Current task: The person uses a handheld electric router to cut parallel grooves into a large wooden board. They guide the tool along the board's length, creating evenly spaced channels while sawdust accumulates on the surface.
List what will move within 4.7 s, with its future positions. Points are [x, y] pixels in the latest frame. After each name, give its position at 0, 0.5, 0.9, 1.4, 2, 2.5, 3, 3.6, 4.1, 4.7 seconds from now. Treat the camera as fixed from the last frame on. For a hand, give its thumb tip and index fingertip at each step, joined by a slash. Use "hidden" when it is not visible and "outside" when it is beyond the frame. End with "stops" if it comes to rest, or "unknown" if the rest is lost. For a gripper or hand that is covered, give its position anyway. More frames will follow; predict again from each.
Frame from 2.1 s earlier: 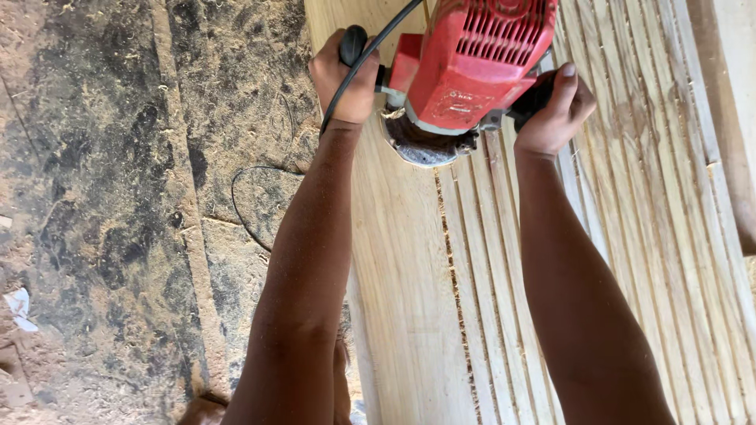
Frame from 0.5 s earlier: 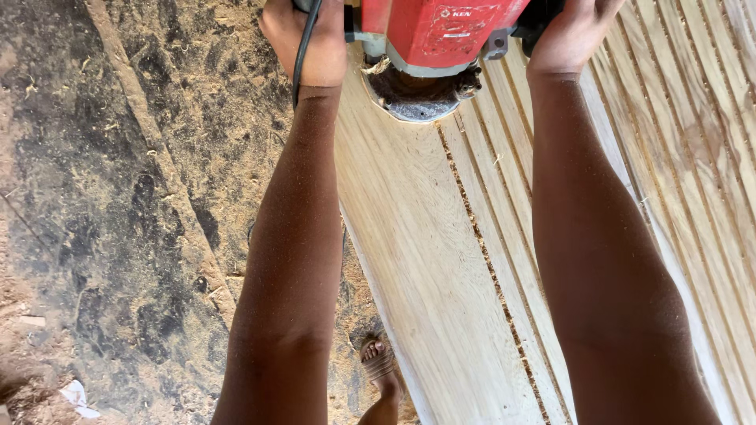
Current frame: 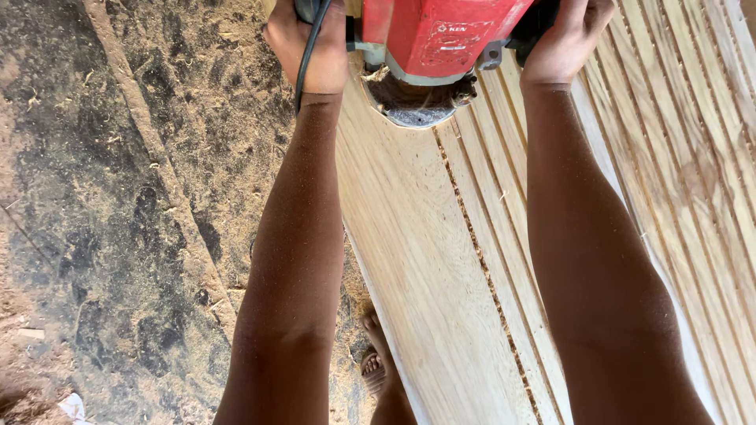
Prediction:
red electric router: [432, 38] [441, 24] [441, 25] [434, 24] [432, 25] [432, 6] [439, 4] [434, 16] stops
right hand: outside outside/[544, 15] outside/[543, 17] outside/[540, 16] outside/[538, 22] outside/[533, 12] outside/[530, 9] outside/[528, 17] outside/[530, 11] outside/[548, 2]

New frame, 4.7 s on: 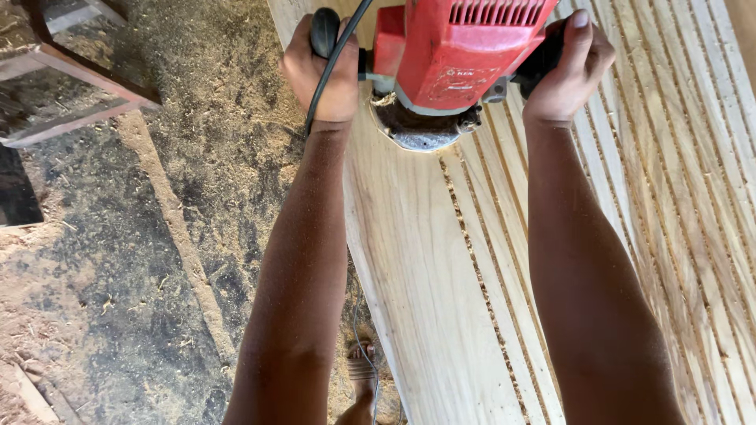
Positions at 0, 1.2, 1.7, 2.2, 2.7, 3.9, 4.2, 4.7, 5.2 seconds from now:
left hand: [344, 26]/[338, 41] [339, 34]/[332, 49] [336, 40]/[330, 55] [337, 40]/[331, 51] [336, 38]/[333, 52] [331, 28]/[331, 38] [332, 27]/[331, 36] [333, 25]/[328, 35] [332, 24]/[326, 41]
right hand: [588, 21]/[567, 35] [578, 23]/[541, 52] [573, 30]/[536, 59] [569, 29]/[534, 58] [567, 35]/[532, 61] [548, 32]/[557, 45] [543, 35]/[545, 56] [547, 29]/[551, 61] [553, 26]/[557, 50]

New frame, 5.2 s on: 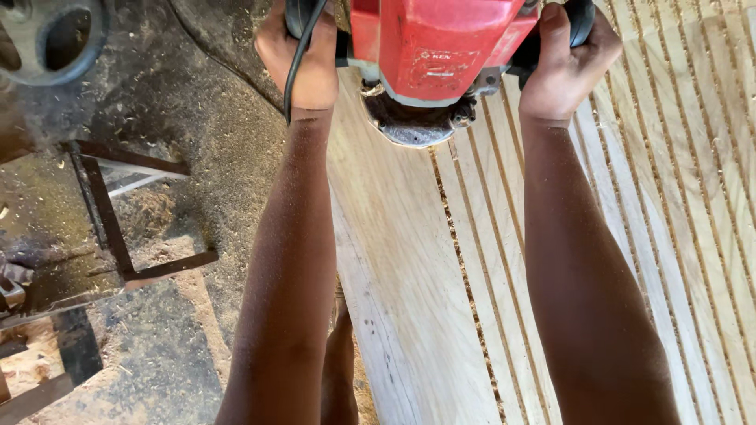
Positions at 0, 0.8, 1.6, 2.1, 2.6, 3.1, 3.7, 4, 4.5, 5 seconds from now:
red electric router: [435, 50] [436, 54] [436, 53] [435, 53] [434, 50] [435, 49] [435, 44] [435, 20] [442, 16] [439, 8]
left hand: [317, 6]/[313, 25] [326, 5]/[317, 31] [323, 2]/[315, 29] [325, 1]/[308, 19] [324, 3]/[306, 9] stops
right hand: [557, 7]/[562, 34] [564, 5]/[569, 35] [572, 7]/[575, 28] [570, 1]/[578, 35] [573, 0]/[586, 18] outside/[593, 12] outside/[592, 12] outside outside outside

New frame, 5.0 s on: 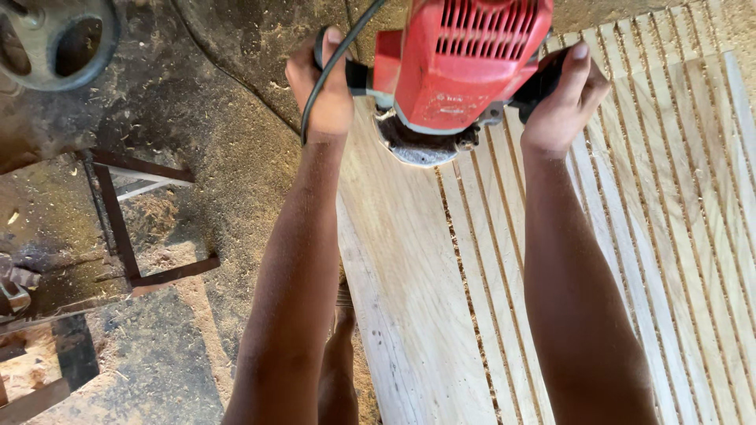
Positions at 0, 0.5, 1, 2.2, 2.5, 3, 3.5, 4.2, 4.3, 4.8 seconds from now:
red electric router: [448, 78] [449, 72] [441, 66] [445, 95] [445, 98] [448, 103] [448, 95] [450, 94] [451, 98] [446, 101]
left hand: [333, 30]/[343, 58] [335, 28]/[342, 46] [332, 10]/[326, 23] [333, 69]/[342, 89] [333, 72]/[344, 93] [336, 72]/[344, 90] [335, 67]/[345, 84] stops
right hand: [589, 50]/[555, 70] [598, 36]/[570, 48] [597, 27]/[587, 32] [573, 75]/[535, 101] [571, 75]/[535, 104] [578, 77]/[540, 105] [575, 69]/[537, 95] [572, 70]/[540, 92] [575, 69]/[542, 91] [576, 58]/[543, 83]

